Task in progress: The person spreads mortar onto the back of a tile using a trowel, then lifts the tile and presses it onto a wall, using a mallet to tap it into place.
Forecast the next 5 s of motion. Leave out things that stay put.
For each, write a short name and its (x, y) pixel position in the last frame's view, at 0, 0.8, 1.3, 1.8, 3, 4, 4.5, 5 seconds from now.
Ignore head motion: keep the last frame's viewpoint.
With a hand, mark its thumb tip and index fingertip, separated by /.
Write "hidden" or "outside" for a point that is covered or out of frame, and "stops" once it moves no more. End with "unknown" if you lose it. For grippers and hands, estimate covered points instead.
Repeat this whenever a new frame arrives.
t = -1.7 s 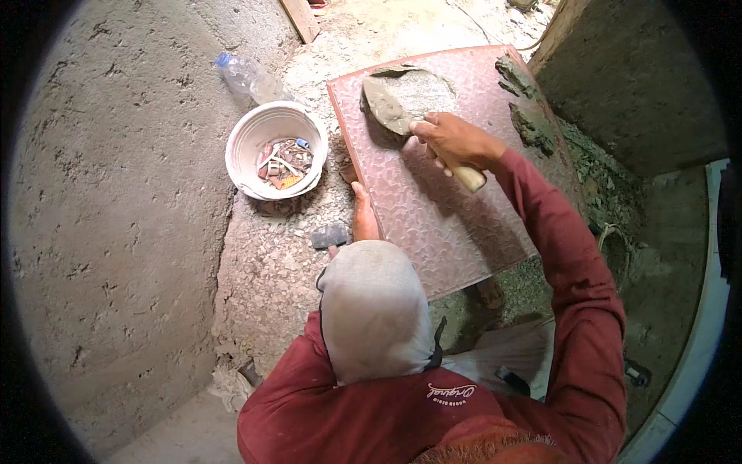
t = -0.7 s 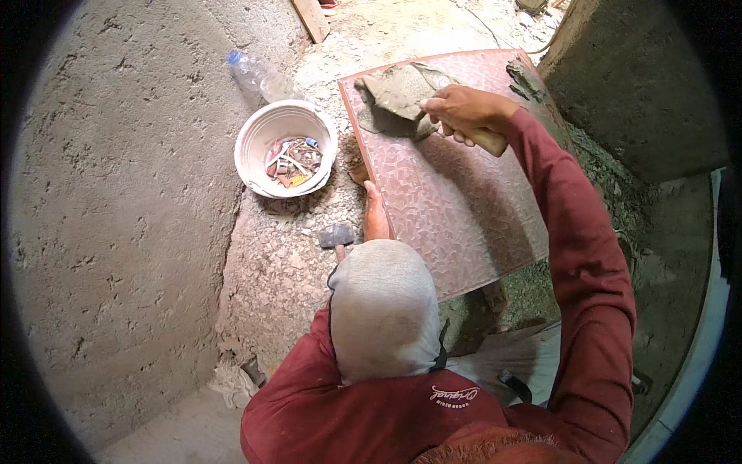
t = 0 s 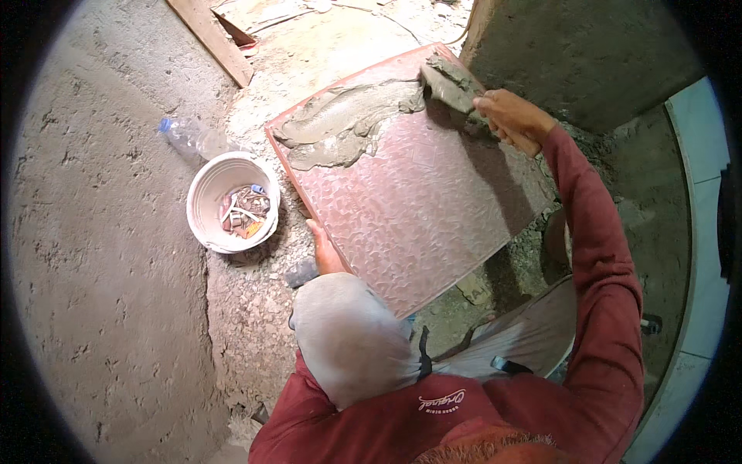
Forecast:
large square tile with reddish back: hidden hidden (405, 176) (407, 175) (413, 173) (419, 170) (414, 176) (411, 176)
trowel with wooden handle: (457, 93) (465, 82) (462, 78) (462, 76) (523, 106) (533, 175) (637, 217) (583, 235)
right hand: (473, 102)/(483, 112) (470, 88)/(480, 105) (481, 89)/(486, 89) (471, 74)/(477, 95) (536, 128)/(543, 124) (552, 197)/(556, 199) (636, 237)/(638, 222) (591, 247)/(592, 244)

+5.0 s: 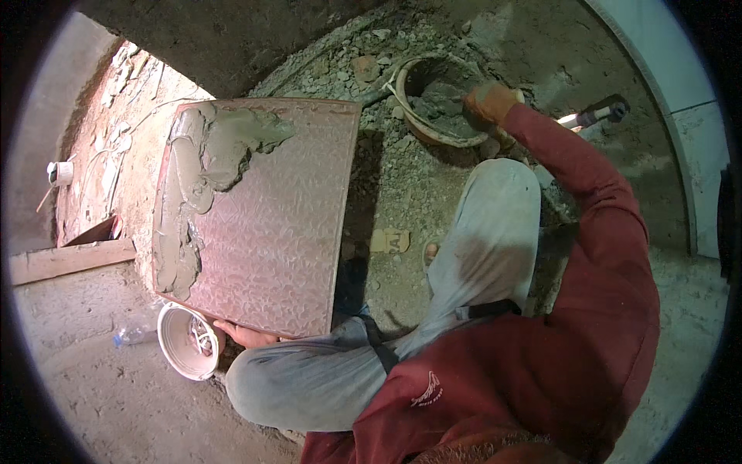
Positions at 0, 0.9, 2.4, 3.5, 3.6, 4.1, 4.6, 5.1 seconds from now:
large square tile with reddish back: (260, 213) (256, 215) (257, 227) (256, 226) (255, 226) (249, 234) (247, 230) (249, 226)
trowel with wooden handle: (454, 100) (429, 86) (314, 133) (351, 143) (357, 138) (262, 165) (234, 141) (344, 109)
left hand: (213, 321)/(225, 300) (215, 319)/(226, 293) (222, 314)/(227, 284) stops
right hand: (472, 102)/(473, 98) (467, 99)/(466, 86) (340, 133)/(366, 136) (394, 153)/(408, 135) (396, 148)/(408, 129) (274, 164)/(298, 174) (260, 136)/(258, 121) (371, 111)/(386, 95)

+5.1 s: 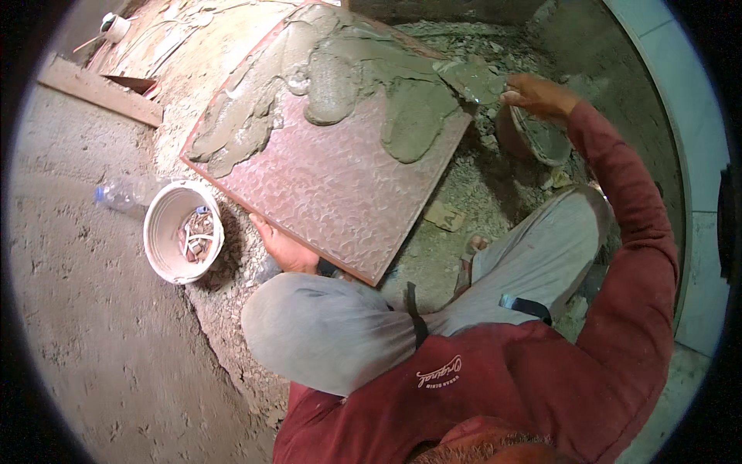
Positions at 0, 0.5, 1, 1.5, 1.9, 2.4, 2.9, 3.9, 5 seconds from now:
large square tile with reddish back: (328, 137) (334, 140) (340, 142) (332, 145) (340, 163) hidden hidden hidden (332, 148)
trowel with wooden handle: (475, 82) (458, 101) (477, 187) (402, 190) (500, 187) (557, 118) (552, 157) (546, 159) (432, 121)
right hand: (501, 96)/(511, 92) (483, 141)/(488, 127) (510, 195)/(514, 188) (442, 207)/(442, 189) (520, 204)/(527, 180) (580, 133)/(577, 119) (571, 162)/(573, 158) (558, 165)/(557, 165) (497, 130)/(484, 109)

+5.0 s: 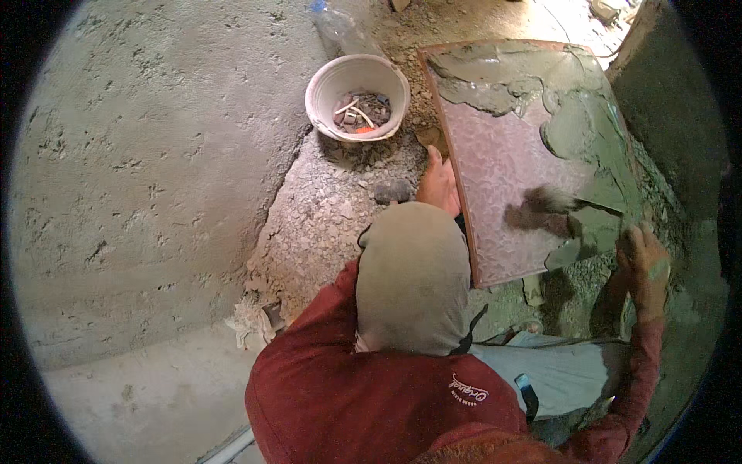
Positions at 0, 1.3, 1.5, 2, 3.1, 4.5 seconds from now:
trowel with wooden handle: (601, 209) (550, 178) (530, 202) (511, 94) (549, 141) (637, 293)
left hand: (431, 145)/(474, 146) (417, 154)/(466, 156) (413, 155)/(463, 158) (420, 154)/(467, 157) (421, 154)/(471, 157) (413, 151)/(446, 148)
right hand: (631, 256)/(637, 234) (573, 202)/(575, 223) (578, 229)/(586, 225) (547, 109)/(554, 105) (581, 172)/(588, 176) (643, 319)/(648, 306)

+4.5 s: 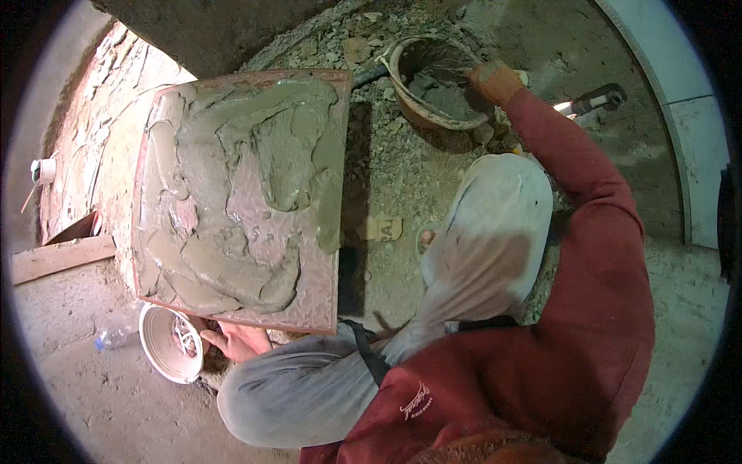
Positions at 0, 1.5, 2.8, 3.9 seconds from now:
large square tile with reddish back: (241, 197) (248, 228) (243, 235) (246, 228)
trowel with wooden handle: (450, 74) (317, 203) (298, 248) (327, 268)
left hand: (202, 335)/(208, 296) (206, 328)/(222, 287) stops
right hand: (484, 74)/(471, 64) (385, 167)/(366, 153) (338, 236)/(369, 226) (386, 234)/(370, 228)

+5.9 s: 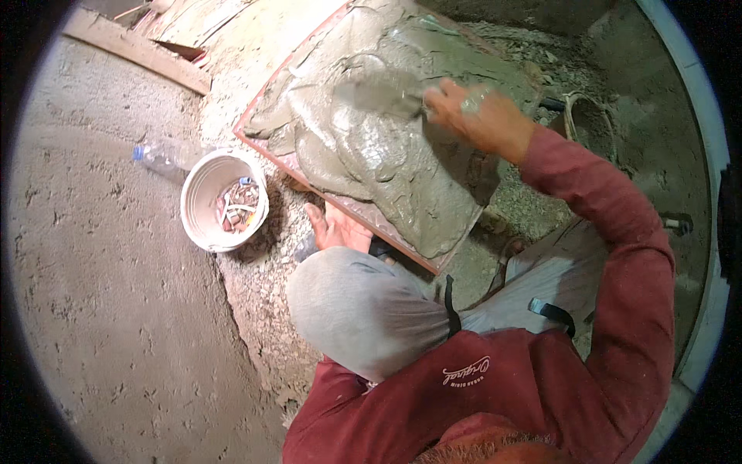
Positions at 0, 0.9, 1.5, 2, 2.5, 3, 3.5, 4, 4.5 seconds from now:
large square tile with reddish back: (390, 125) hidden hidden (378, 123) (377, 123) (376, 124) (390, 125) (405, 119) (400, 119)
trowel with wooden handle: (388, 95) (516, 83) (411, 39) (361, 49) (382, 13) (368, 28) (385, 39) (533, 76) (527, 111)
right hand: (441, 118)/(443, 101) (532, 95)/(541, 103) (418, 49)/(430, 58) (382, 52)/(392, 65) (423, 25)/(422, 10) (391, 34)/(403, 36) (423, 42)/(426, 36) (570, 97)/(559, 69) (544, 159)/(547, 139)

